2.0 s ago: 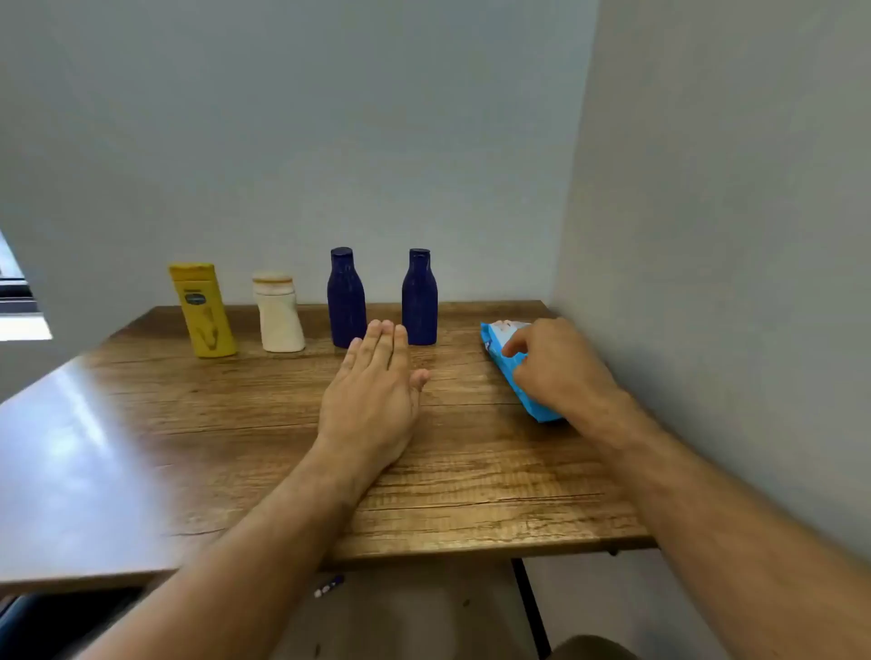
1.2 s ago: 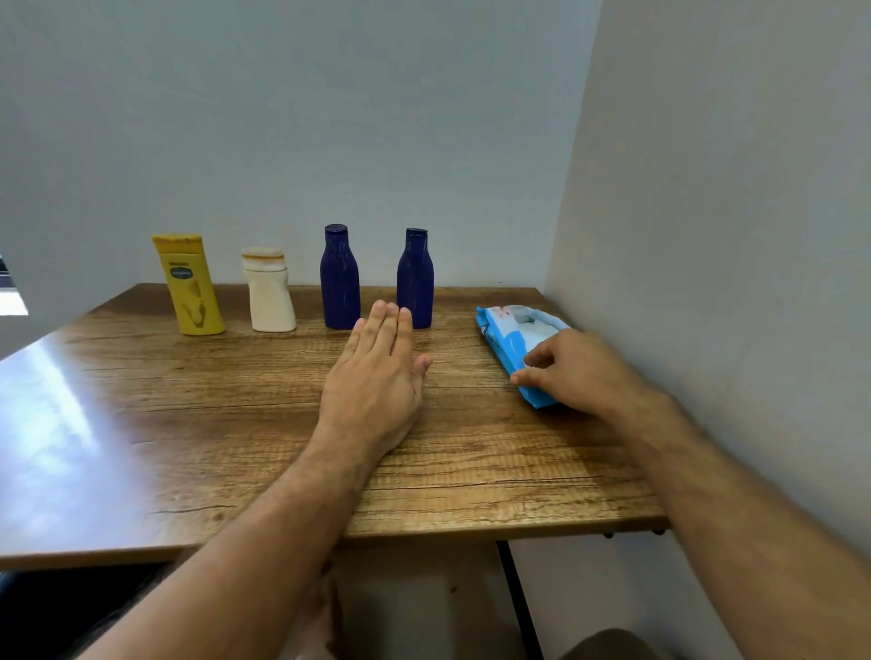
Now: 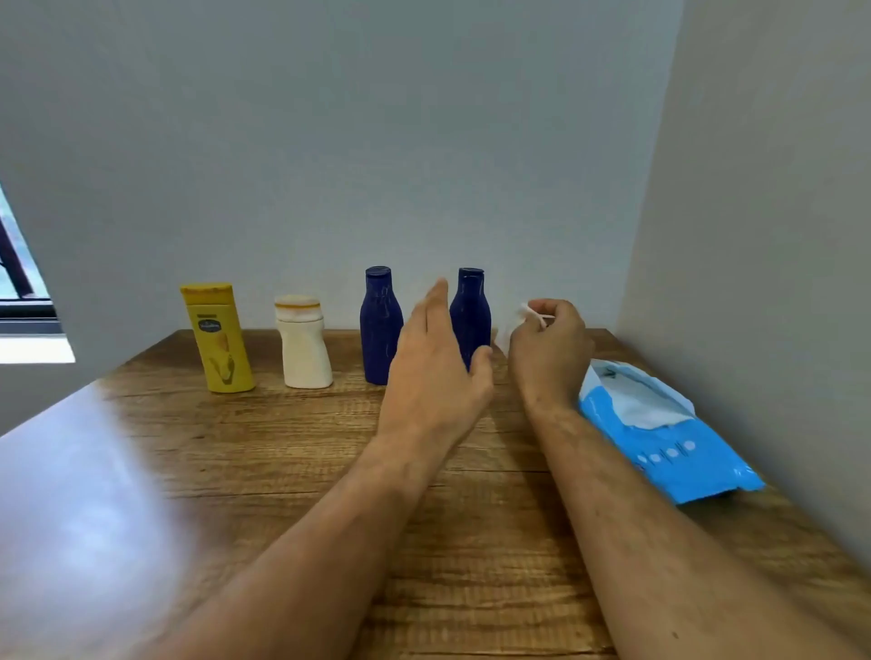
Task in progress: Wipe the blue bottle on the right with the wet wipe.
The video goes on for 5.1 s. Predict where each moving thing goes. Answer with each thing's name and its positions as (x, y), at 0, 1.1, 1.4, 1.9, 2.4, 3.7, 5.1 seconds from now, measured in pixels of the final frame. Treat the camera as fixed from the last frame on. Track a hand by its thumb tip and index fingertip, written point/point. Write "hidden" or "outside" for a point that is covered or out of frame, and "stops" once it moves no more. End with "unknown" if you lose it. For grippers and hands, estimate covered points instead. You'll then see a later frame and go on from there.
dark blue lotion bottle: (471, 320) (451, 344) (403, 358) (391, 418) (387, 404) (355, 380) (378, 381)
white wet wipe: (520, 324) (487, 369) (439, 397) (420, 395) (415, 354) (374, 398) (394, 353)
left hand: (485, 344)/(440, 270) (465, 339)/(469, 328) (382, 332)/(401, 315) (390, 340)/(421, 359) (369, 321)/(384, 334) (328, 325)/(358, 330) (362, 340)/(396, 327)
right hand: (535, 311)/(536, 300) (478, 343)/(471, 323) (431, 361)/(424, 343) (401, 363)/(393, 346) (424, 323)/(418, 297) (373, 401)/(361, 392) (389, 360)/(378, 336)

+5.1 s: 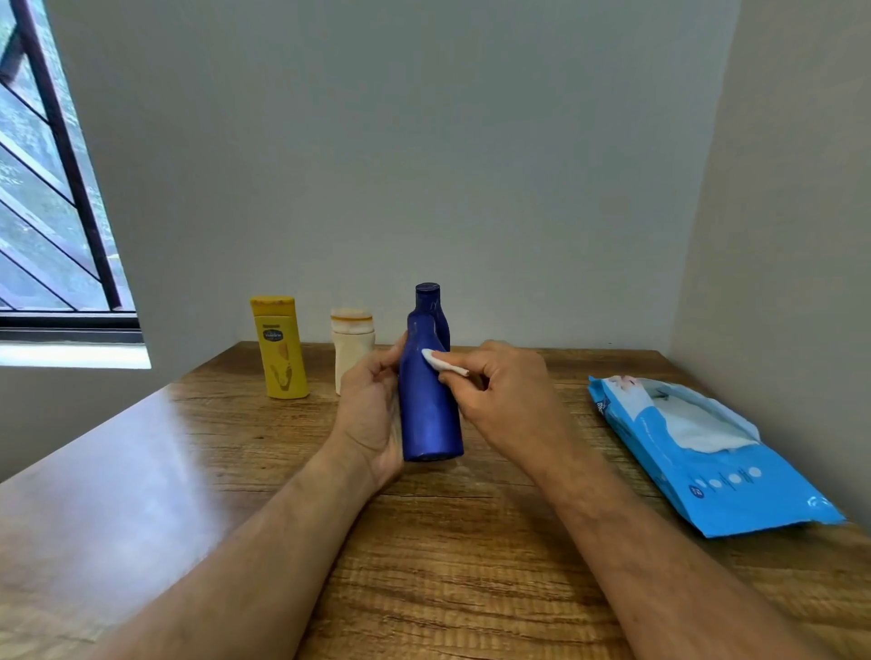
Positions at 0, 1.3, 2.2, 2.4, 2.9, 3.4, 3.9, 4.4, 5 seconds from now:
dark blue lotion bottle: (427, 391) (428, 388) (418, 380) (432, 388) (422, 379) (412, 378) (421, 380) (428, 380) (432, 382)
white wet wipe: (444, 363) (443, 357) (415, 425) (429, 372) (419, 424) (429, 423) (432, 407) (451, 361) (466, 352)
left hand: (414, 350)/(446, 339) (410, 362)/(438, 336) (400, 354)/(423, 327) (409, 365)/(441, 341) (394, 343)/(438, 338) (391, 340)/(424, 354) (402, 342)/(433, 352) (408, 341)/(436, 344) (421, 344)/(447, 356)
right hand: (439, 370)/(429, 347) (439, 366)/(430, 337) (414, 430)/(392, 417) (427, 378)/(414, 358) (419, 426)/(393, 415) (430, 427)/(409, 418) (422, 411)/(414, 405) (442, 363)/(434, 356) (457, 348)/(452, 334)

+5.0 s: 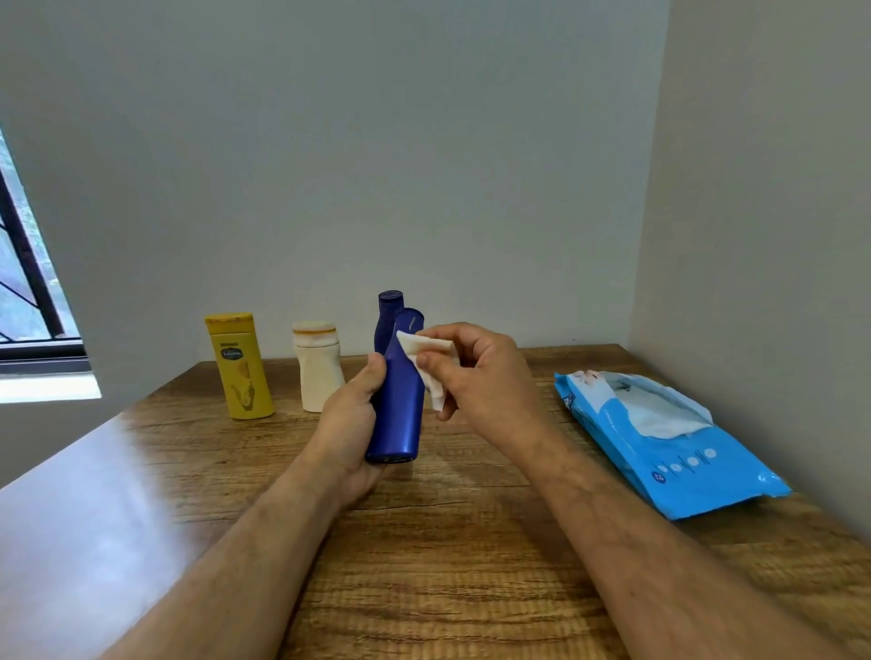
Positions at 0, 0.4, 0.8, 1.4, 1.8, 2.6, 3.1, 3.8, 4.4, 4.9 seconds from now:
white wet wipe: (430, 358) (399, 384) (397, 384) (403, 380) (400, 364) (408, 348) (410, 346) (394, 378) (389, 386) (390, 408)
left hand: (385, 352)/(412, 363) (382, 344)/(425, 369) (401, 377)/(425, 376) (402, 399)/(429, 380) (434, 412)/(400, 339) (427, 394)/(388, 323) (436, 398)/(404, 330) (382, 351)/(421, 361) (372, 351)/(417, 362) (362, 349)/(402, 359)
right hand: (421, 355)/(416, 341) (393, 388)/(387, 374) (400, 389)/(389, 377) (412, 386)/(391, 369) (418, 365)/(394, 341) (420, 354)/(407, 325) (426, 353)/(408, 322) (403, 383)/(383, 352) (403, 391)/(380, 362) (388, 412)/(375, 383)

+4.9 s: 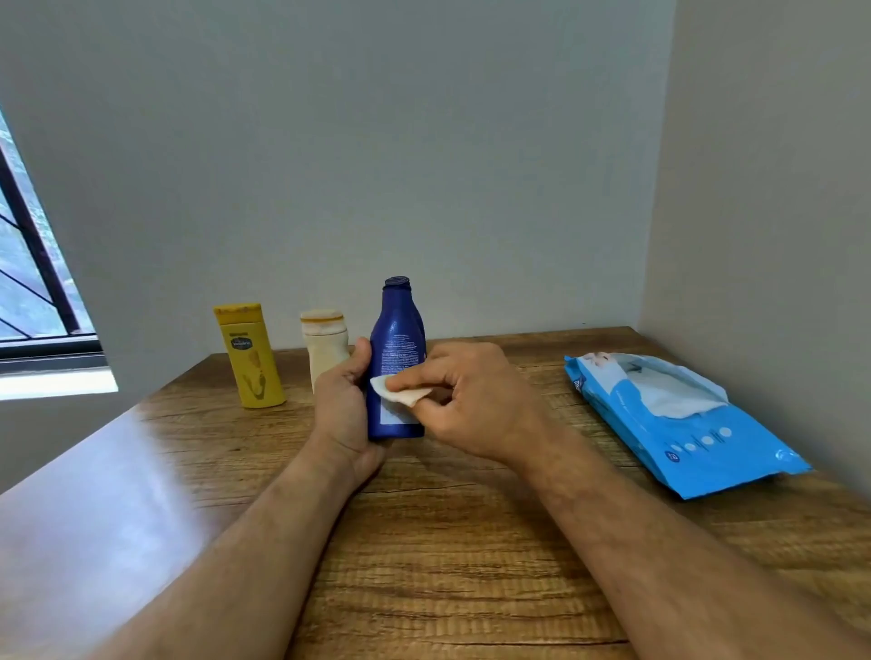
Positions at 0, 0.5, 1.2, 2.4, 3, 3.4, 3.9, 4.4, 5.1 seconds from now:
white wet wipe: (399, 392) (410, 374) (405, 375) (395, 407) (411, 361) (408, 394) (415, 376) (412, 388) (406, 405)
left hand: (370, 335)/(410, 344) (373, 337)/(411, 341) (386, 340)/(425, 348) (374, 338)/(410, 341) (384, 339)/(416, 346) (364, 337)/(400, 344) (373, 338)/(404, 337) (387, 361)/(398, 325) (391, 331)/(420, 346)
right hand: (398, 396)/(383, 368) (419, 377)/(397, 353) (411, 379)/(389, 356) (406, 407)/(382, 394) (414, 366)/(401, 349) (420, 396)/(390, 385) (416, 379)/(397, 362) (407, 387)/(393, 376) (401, 406)/(384, 392)

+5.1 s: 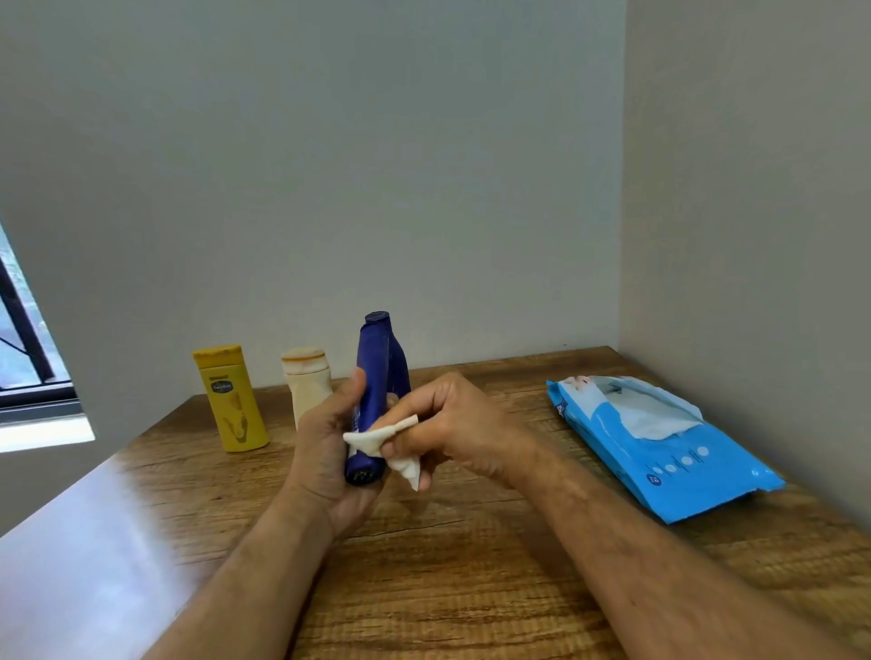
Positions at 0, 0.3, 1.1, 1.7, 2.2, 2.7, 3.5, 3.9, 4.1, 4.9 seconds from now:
dark blue lotion bottle: (370, 403) (384, 409) (395, 407) (400, 406) (397, 413) (396, 405) (413, 407) (407, 411) (402, 414) (379, 405)
white wet wipe: (388, 444) (432, 351) (432, 365) (428, 365) (420, 354) (416, 350) (438, 346) (428, 355) (423, 360) (383, 351)
left hand: (370, 369)/(400, 381) (385, 396)/(407, 375) (434, 404)/(379, 359) (432, 409)/(388, 361) (429, 398)/(392, 361) (415, 385)/(418, 357) (395, 372)/(430, 375) (386, 367)/(416, 362) (424, 382)/(409, 361) (378, 394)/(392, 370)
right hand: (383, 445)/(365, 432) (427, 351)/(418, 338) (429, 361)/(419, 339) (423, 366)/(415, 347) (420, 359)/(413, 334) (414, 354)/(408, 329) (438, 347)/(429, 331) (432, 357)/(421, 340) (427, 363)/(416, 343) (386, 355)/(377, 336)

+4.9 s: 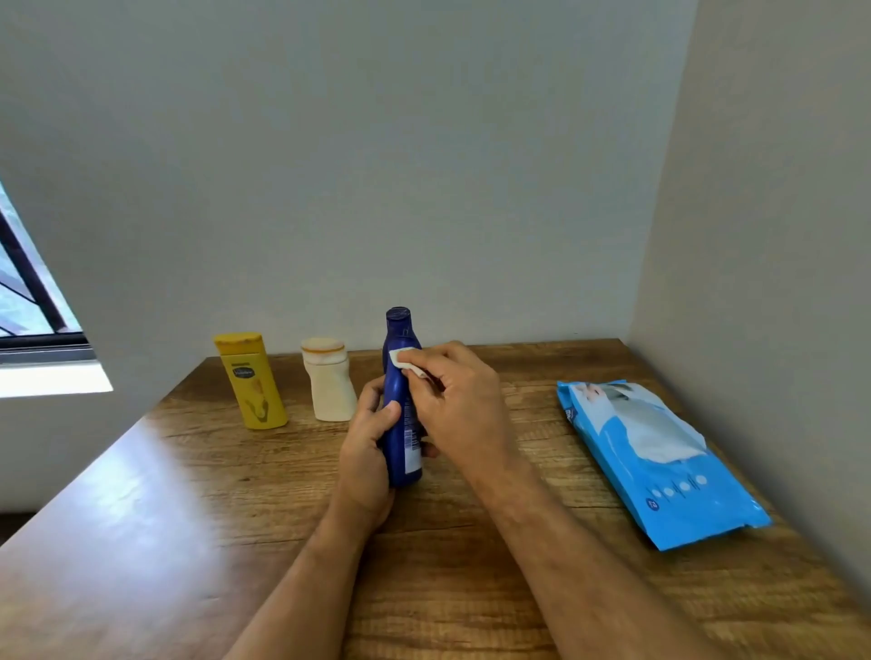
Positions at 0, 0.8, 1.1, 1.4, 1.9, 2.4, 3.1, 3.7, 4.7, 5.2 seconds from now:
dark blue lotion bottle: (401, 415) (406, 411) (404, 418) (398, 428) (404, 427) (403, 427) (374, 407) (374, 397) (368, 397) (377, 399)
white wet wipe: (407, 363) (438, 367) (421, 368) (406, 371) (408, 368) (421, 367) (412, 423) (424, 387) (382, 415) (392, 410)
left hand: (402, 407)/(414, 377) (409, 396)/(418, 369) (397, 398)/(398, 372) (409, 391)/(404, 385) (384, 393)/(423, 394) (396, 378)/(421, 384) (341, 388)/(376, 370) (400, 404)/(374, 376) (391, 407)/(370, 371) (400, 409)/(380, 372)
right hand: (411, 369)/(402, 347) (437, 368)/(428, 343) (428, 376)/(415, 349) (418, 381)/(402, 354) (416, 381)/(400, 353) (423, 371)/(413, 351) (409, 396)/(393, 368) (424, 371)/(427, 345) (388, 412)/(372, 393) (395, 405)/(380, 386)

